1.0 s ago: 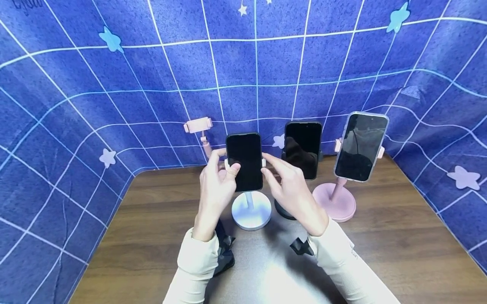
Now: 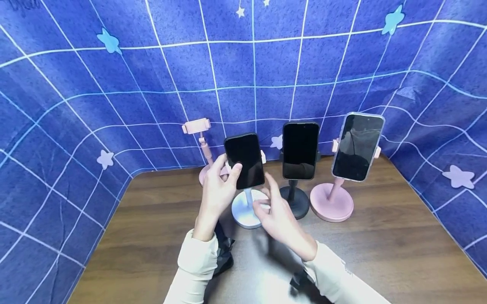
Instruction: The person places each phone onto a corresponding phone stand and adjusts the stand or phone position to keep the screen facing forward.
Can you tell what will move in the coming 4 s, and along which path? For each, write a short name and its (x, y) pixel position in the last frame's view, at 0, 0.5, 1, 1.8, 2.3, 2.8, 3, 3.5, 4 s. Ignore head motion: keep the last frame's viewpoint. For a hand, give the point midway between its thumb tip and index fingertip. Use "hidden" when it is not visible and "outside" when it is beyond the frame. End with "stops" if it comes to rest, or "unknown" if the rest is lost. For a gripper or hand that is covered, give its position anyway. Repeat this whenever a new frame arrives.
pink phone stand: (206, 152) (206, 152) (206, 152) (206, 152) (208, 153) (207, 157) (203, 162) (197, 176) (195, 188)
black smartphone: (224, 260) (224, 260) (224, 260) (224, 260) (224, 260) (224, 260) (224, 260) (224, 260) (212, 251)
left hand: (233, 159) (231, 162) (227, 178) (200, 150) (200, 142) (198, 145) (193, 148) (187, 165) (186, 178)
right hand: (254, 188) (239, 216) (216, 213) (203, 197) (206, 190) (209, 200) (210, 203) (212, 215) (211, 232)

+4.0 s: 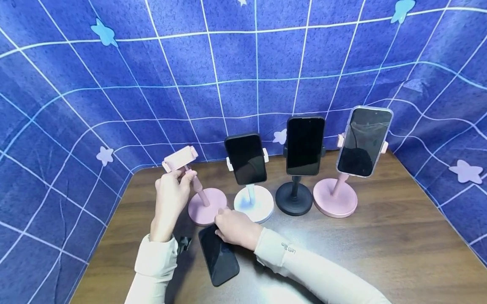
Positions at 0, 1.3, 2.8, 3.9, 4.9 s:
pink phone stand: (198, 186) (201, 193) (202, 193) (202, 192) (202, 227)
black smartphone: (218, 255) (225, 270) (215, 259) (218, 254) hidden
left hand: (187, 175) (190, 183) (191, 181) (186, 181) (164, 170)
right hand: (214, 229) (215, 236) (220, 274) (224, 259) (211, 200)

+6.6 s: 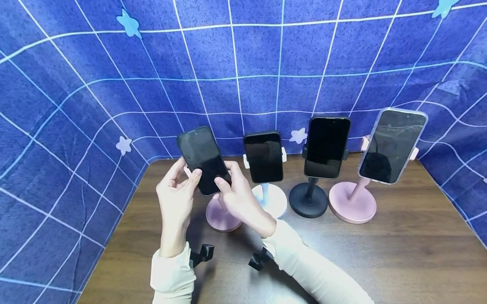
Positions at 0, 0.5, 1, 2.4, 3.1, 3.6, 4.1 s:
black smartphone: (204, 160) (196, 169) (195, 170) (195, 165) (194, 168) stops
left hand: (190, 162) (183, 168) stops
right hand: (212, 173) (212, 170) (205, 167) (210, 160) (206, 163) stops

